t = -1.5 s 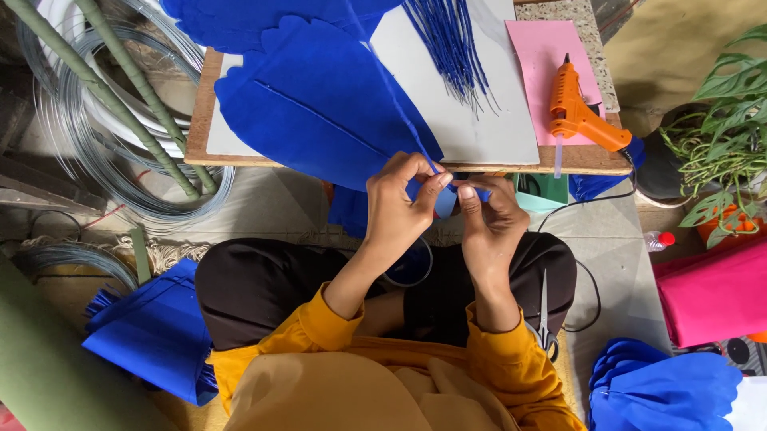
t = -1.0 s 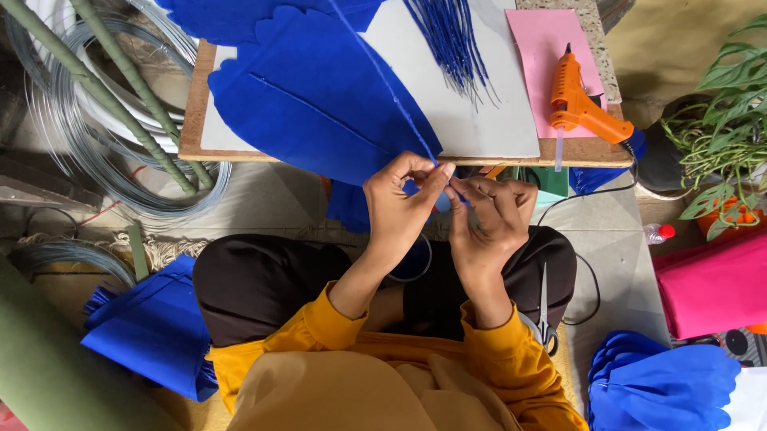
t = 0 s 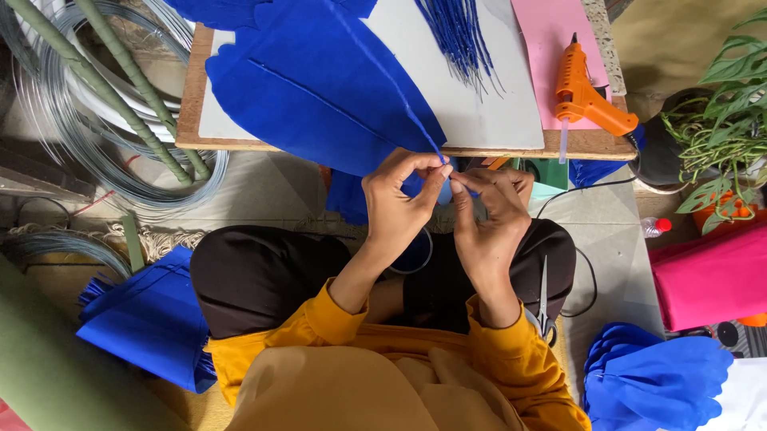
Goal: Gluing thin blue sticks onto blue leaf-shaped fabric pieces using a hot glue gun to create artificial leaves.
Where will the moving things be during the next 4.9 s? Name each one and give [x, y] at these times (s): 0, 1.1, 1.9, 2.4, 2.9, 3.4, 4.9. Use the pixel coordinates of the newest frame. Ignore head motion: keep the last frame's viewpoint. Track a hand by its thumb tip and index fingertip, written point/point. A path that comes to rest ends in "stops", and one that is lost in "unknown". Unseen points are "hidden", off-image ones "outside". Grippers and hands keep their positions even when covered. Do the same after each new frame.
thin blue wrapped wire stick: [387, 75] [390, 81] [419, 75] [466, 98] [455, 118] [448, 118] [567, 186]
black-handled scissors: [543, 309] [543, 309] [544, 310] [544, 311] [542, 316] [580, 318] [555, 327]
small blue fabric strip: hidden [471, 185] [482, 179] [522, 182] [512, 188] [511, 201] [584, 293]
left hand: [448, 165]/[443, 162] [450, 166]/[443, 166] [467, 166]/[465, 161] [504, 171]/[500, 165] [497, 178]/[495, 169] [493, 192]/[493, 181] [569, 279]/[565, 270]
right hand: [457, 174]/[451, 168] [456, 177]/[454, 179] [511, 199]/[505, 200] [535, 329]/[540, 317] [538, 347]/[545, 333] [563, 330]/[580, 311] [538, 365]/[550, 328]

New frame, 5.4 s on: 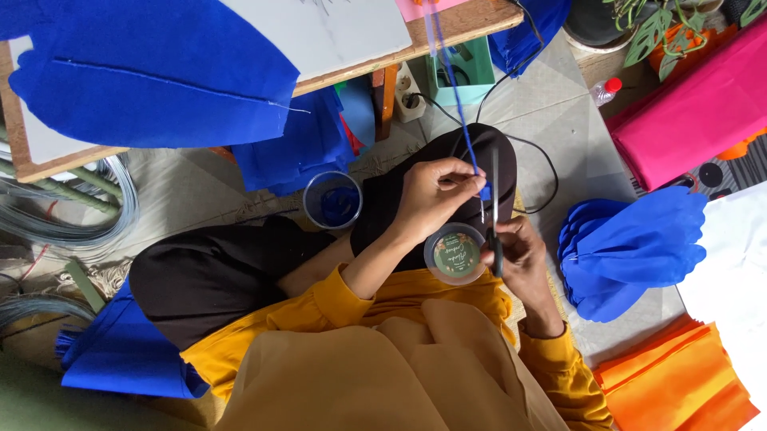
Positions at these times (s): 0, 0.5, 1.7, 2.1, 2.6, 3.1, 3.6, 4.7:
thin blue wrapped wire stick: [451, 78] [340, 53] [308, 54] [264, 44] [231, 54] [252, 32] [222, 40] [82, 17]
black-handled scissors: [496, 225] [491, 195] stops
small blue fabric strip: [469, 193] [449, 199] stops
left hand: [484, 181]/[482, 176] [416, 150]/[414, 145] [397, 153]/[392, 150] [387, 148]/[381, 146] [370, 148]/[363, 149] [357, 153]/[351, 138] [342, 146]/[336, 149] [259, 85]/[253, 84]
right hand: [478, 258]/[492, 228] [504, 212]/[497, 203] [425, 151]/[415, 143] [409, 150]/[400, 150] [375, 156]/[374, 152] [370, 151]/[373, 150] [343, 159]/[343, 159] outside

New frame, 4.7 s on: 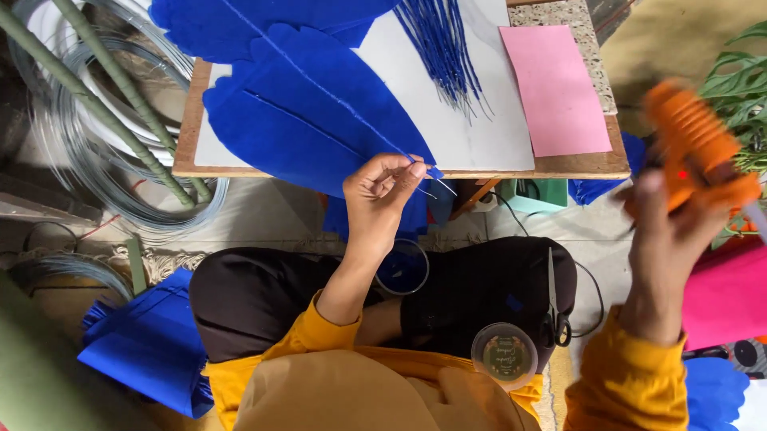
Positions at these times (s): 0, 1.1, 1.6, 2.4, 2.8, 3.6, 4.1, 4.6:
thin blue wrapped wire stick: [319, 87] [366, 96] [363, 96] [347, 89] [379, 86] [271, 100] [290, 124] [291, 124]
orange hot glue gun: [698, 150] [540, 253] [538, 256] [541, 261] [622, 233] [565, 113] stops
left hand: [421, 171]/[416, 169] [449, 191]/[442, 184] [449, 192]/[442, 185] [445, 195]/[442, 189] [457, 197]/[451, 192] [413, 183]/[409, 184] [417, 200]/[414, 203] [421, 205]/[411, 207]
right hand: [653, 169]/[678, 149] [520, 261]/[535, 254] [520, 266]/[536, 259] [530, 281]/[537, 273] [593, 268]/[583, 223] [559, 157]/[545, 143] [441, 205]/[436, 207] [445, 204]/[434, 208]

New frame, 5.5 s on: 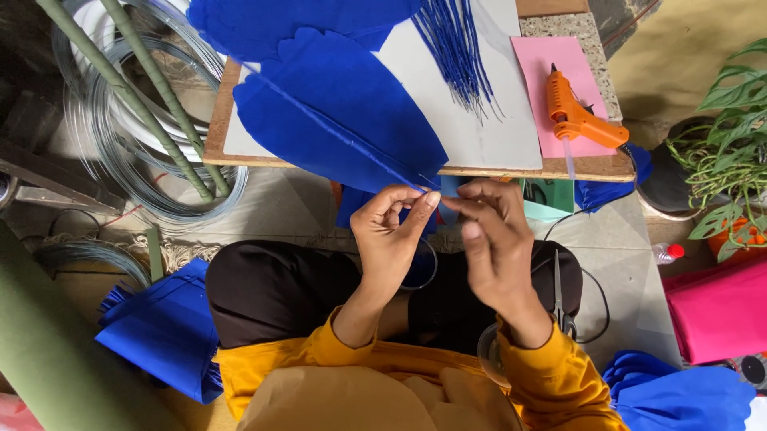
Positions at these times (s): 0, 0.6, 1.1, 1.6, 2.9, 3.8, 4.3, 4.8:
thin blue wrapped wire stick: [309, 110] [254, 155] [266, 170] [272, 174] [280, 157] [313, 132] [354, 116] [321, 132]
left hand: [439, 198]/[427, 195] [418, 186]/[407, 190] [419, 200]/[413, 204] [410, 192]/[402, 194] [403, 196]/[398, 199] [422, 211]/[415, 206] [430, 215]/[421, 214] [422, 209]/[419, 207]
right hand: [473, 224]/[444, 201] [414, 260]/[412, 226] [461, 223]/[441, 200] [415, 244]/[400, 221] [425, 240]/[406, 221] [451, 219]/[442, 214] [430, 221]/[432, 223] [418, 224]/[432, 210]

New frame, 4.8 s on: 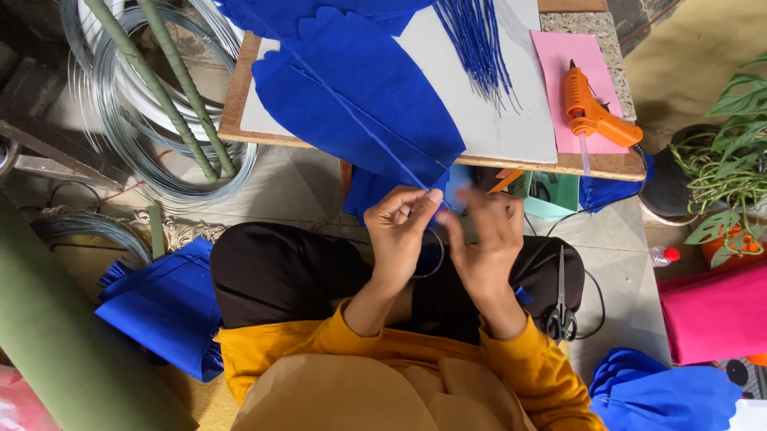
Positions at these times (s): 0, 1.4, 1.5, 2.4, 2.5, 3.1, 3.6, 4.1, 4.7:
thin blue wrapped wire stick: [345, 110] [374, 122] [373, 124] [403, 120] [397, 118] [540, 57] [503, 42] [504, 45] [513, 34]
left hand: [441, 195]/[438, 192] [405, 165]/[407, 144] [401, 152]/[411, 150] [401, 126]/[425, 134] [402, 121]/[419, 121] [390, 178]/[401, 165] [340, 200]/[353, 195] [344, 199]/[354, 193] [335, 205]/[346, 199]
right hand: [438, 208]/[453, 195] [446, 231]/[449, 222] [446, 235]/[449, 223] [461, 237]/[461, 228] [460, 239]/[463, 229] [558, 109]/[561, 105] [521, 109]/[523, 102] [526, 103]/[530, 118] [569, 68]/[561, 61]

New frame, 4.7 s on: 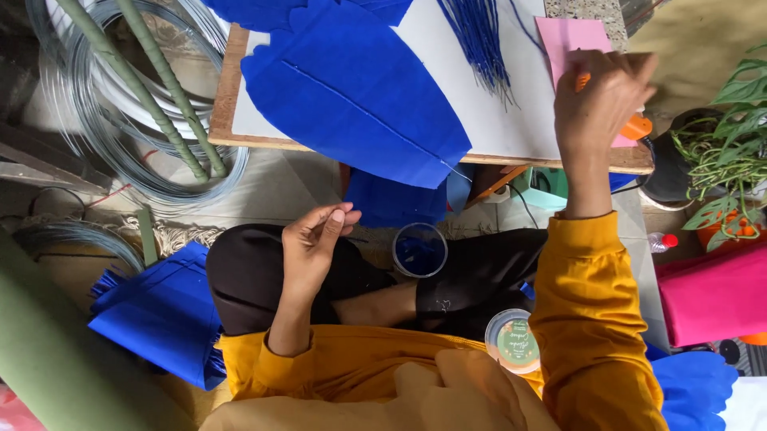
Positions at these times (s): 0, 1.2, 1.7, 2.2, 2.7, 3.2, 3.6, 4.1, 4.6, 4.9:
thin blue wrapped wire stick: [374, 117] [374, 117] [393, 127] [499, 83] [423, 165] [389, 185] [183, 235] [343, 175] [449, 182] [435, 179]
right hand: [583, 61]/[574, 53] [611, 100]/[608, 69] [453, 172]/[465, 152] [523, 166]/[525, 164] [491, 200]/[491, 197] [431, 239]/[430, 237] [606, 246]/[593, 269] [529, 294]/[532, 287] [491, 264]/[498, 252] [482, 237]/[485, 236]

